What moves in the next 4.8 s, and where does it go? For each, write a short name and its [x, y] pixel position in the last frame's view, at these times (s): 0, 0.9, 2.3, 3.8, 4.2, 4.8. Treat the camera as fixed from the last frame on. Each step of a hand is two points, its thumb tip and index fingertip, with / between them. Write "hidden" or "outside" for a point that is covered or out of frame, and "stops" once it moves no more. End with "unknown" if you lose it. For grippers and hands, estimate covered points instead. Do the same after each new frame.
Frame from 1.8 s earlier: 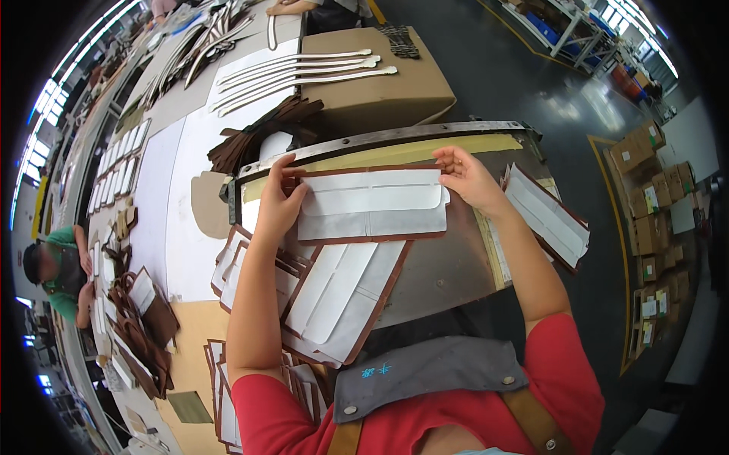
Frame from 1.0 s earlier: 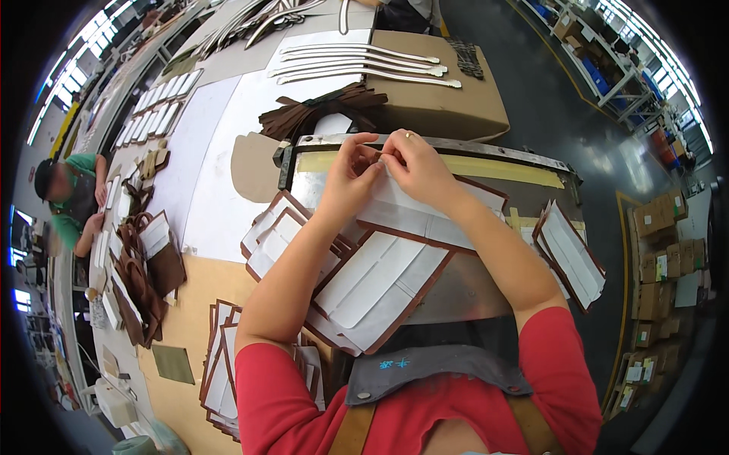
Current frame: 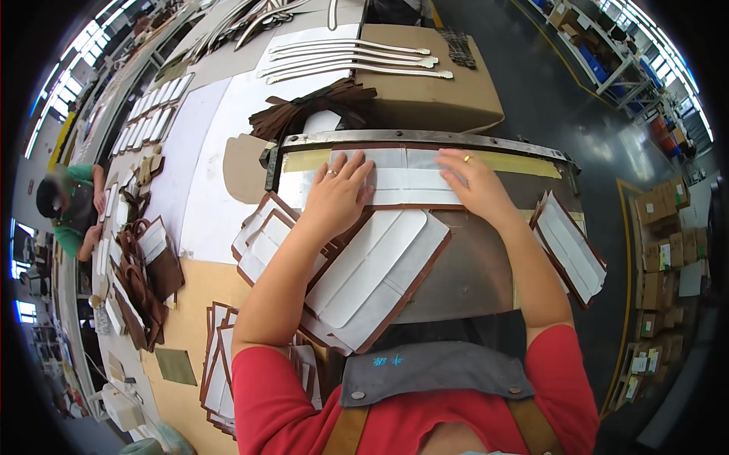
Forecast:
white panel with brown leather edges: [403, 179] [403, 180] [471, 175] [567, 240] stops
white panel with brown leather edges: [377, 273] [377, 273] [377, 273] [406, 184] [399, 181] [406, 180]
left hand: [368, 188]/[368, 163] [376, 194]/[372, 167] [326, 146]/[316, 129] [365, 183]/[362, 159] [362, 186]/[355, 160] [371, 187]/[363, 160]
right hand: [446, 176]/[444, 166] [438, 179]/[432, 161] [535, 185]/[542, 167] [467, 171]/[471, 169] [447, 180]/[447, 162] [452, 184]/[448, 164]

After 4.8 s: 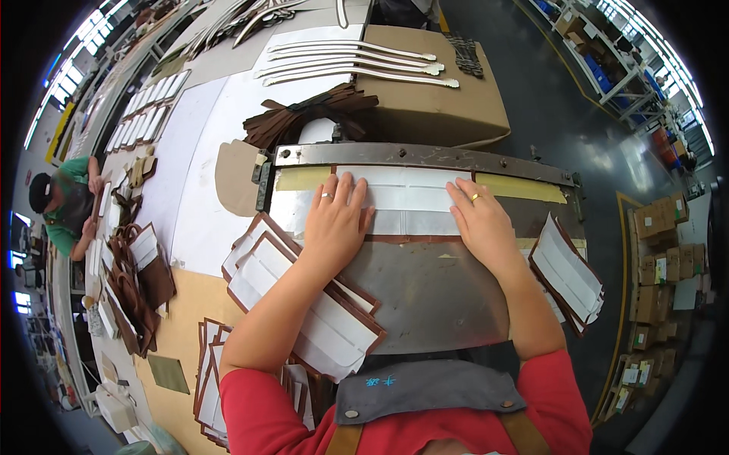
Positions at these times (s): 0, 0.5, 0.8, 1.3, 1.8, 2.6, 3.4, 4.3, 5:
white panel with brown leather edges: [407, 205] [404, 206] [387, 212] [392, 213] [394, 235] [400, 232] [410, 256] [412, 254] [403, 197]
left hand: [369, 208]/[361, 178] [368, 208]/[361, 183] [350, 197]/[338, 166] [350, 201]/[342, 178] [337, 177]/[336, 181] [331, 179]/[334, 167] [362, 197]/[358, 181] [366, 196]/[366, 181] [376, 213]/[375, 191]
right hand: [455, 209]/[452, 187] [455, 211]/[452, 189] [421, 198]/[417, 175] [399, 192]/[401, 178] [418, 203]/[423, 202] [474, 202]/[478, 206] [373, 208]/[375, 202] [382, 196]/[387, 194] [480, 210]/[484, 224]

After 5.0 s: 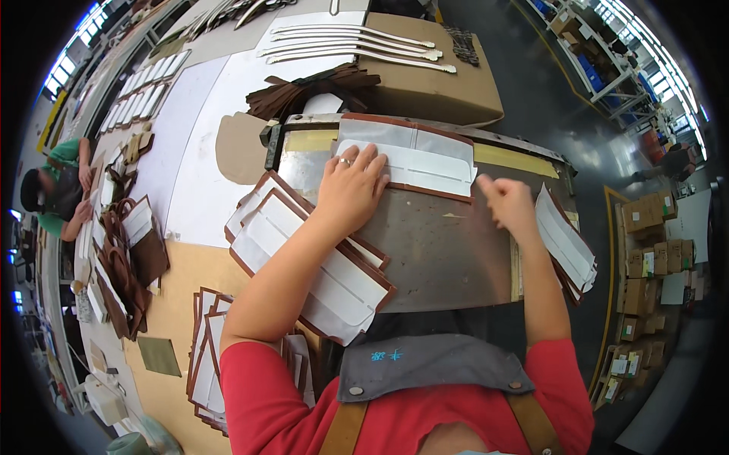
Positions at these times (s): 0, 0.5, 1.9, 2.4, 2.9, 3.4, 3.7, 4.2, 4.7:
white panel with brown leather edges: [410, 157] [406, 166] [399, 174] [411, 173] [411, 178] [403, 180] [399, 181] [419, 178] [437, 169]
left hand: [382, 175]/[382, 155] [381, 178]/[375, 153] [353, 151]/[342, 128] [348, 140]/[341, 134] [354, 143]/[348, 135] [349, 156]/[354, 143] [352, 162]/[357, 148] [365, 166]/[364, 142] [352, 147]/[347, 120]
right hand: [480, 176]/[483, 191] [440, 169]/[436, 151] [374, 147]/[370, 137] [362, 140]/[365, 139] [377, 130]/[383, 128] [385, 154]/[375, 140] [388, 155]/[378, 146] [462, 164]/[464, 156] [519, 170]/[523, 157]

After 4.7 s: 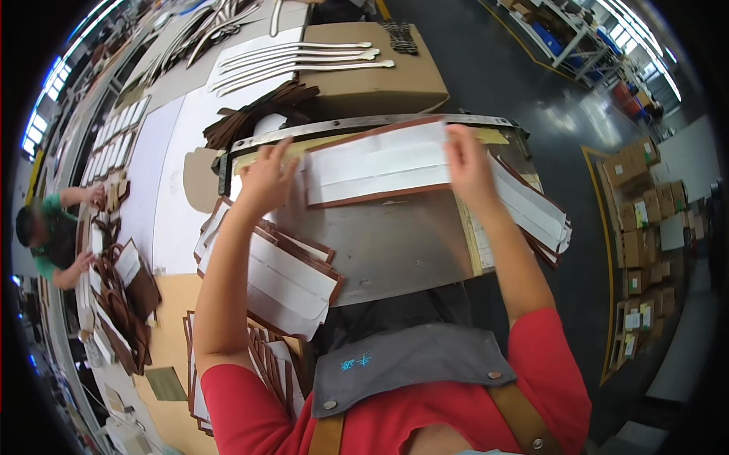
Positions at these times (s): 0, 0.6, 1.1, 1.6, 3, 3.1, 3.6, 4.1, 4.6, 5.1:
white panel with brown leather edges: [378, 163] [527, 202] stops
white panel with brown leather edges: [279, 279] [279, 279] [289, 272] [343, 168] [342, 170] [343, 171] [337, 178] [344, 184] [347, 190] [357, 168]
left hand: [294, 160]/[287, 136] [262, 206]/[261, 188] [269, 237]/[275, 222] [290, 190]/[283, 164] [309, 178]/[301, 158] [306, 176]/[303, 160] [303, 171]/[288, 154] [296, 158]/[293, 159] [292, 152]/[286, 143] [324, 182]/[321, 167]
right hand: [458, 145]/[459, 131] [472, 202]/[471, 190] [342, 257]/[342, 245] [393, 129]/[395, 126] [392, 167]/[388, 149] [394, 166]/[389, 147] [313, 159]/[305, 150] [341, 160]/[344, 151] [334, 146]/[339, 148] [382, 185]/[377, 190]

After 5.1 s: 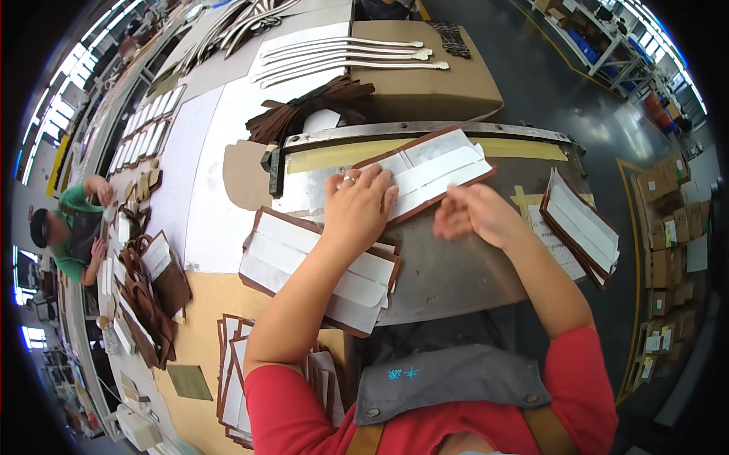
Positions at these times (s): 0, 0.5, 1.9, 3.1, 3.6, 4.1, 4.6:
white panel with brown leather edges: [421, 175] [397, 174] [406, 159] [398, 173] [403, 170] stops
left hand: [387, 188]/[382, 171] [362, 176]/[352, 154] [381, 169]/[360, 145] [378, 190]/[363, 158] [373, 175]/[347, 149] [373, 181]/[358, 157] [377, 186]/[361, 161]
right hand: [450, 196]/[441, 200] [436, 173]/[429, 152] [448, 163]/[439, 140] [434, 185]/[426, 159] [443, 183]/[437, 157] stops

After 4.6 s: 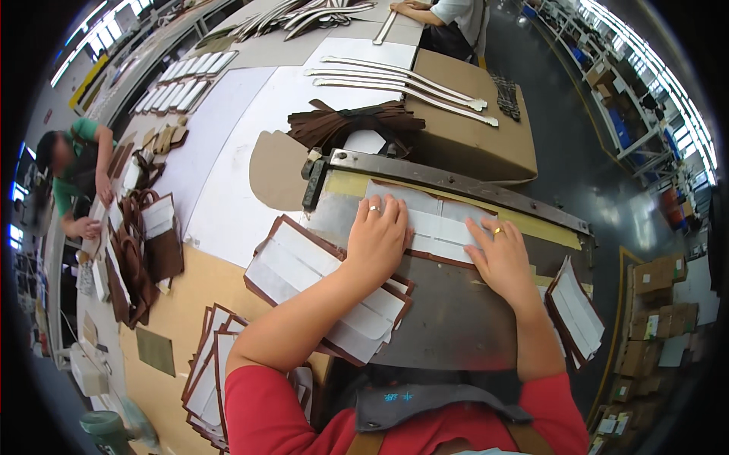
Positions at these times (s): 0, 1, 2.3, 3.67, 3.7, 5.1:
white panel with brown leather edges: [437, 225] [425, 226] [443, 250] [441, 249] [444, 245] [456, 234]
left hand: [406, 227]/[399, 199] [379, 208]/[375, 182] [382, 209]/[388, 182] [382, 185]/[384, 169] [377, 181]/[380, 164] [406, 210]/[414, 195]
right hand: [471, 246]/[473, 219] [406, 201]/[392, 186] [455, 221]/[456, 207] [448, 224]/[449, 219] [458, 217]/[457, 212] [480, 221]/[481, 207]

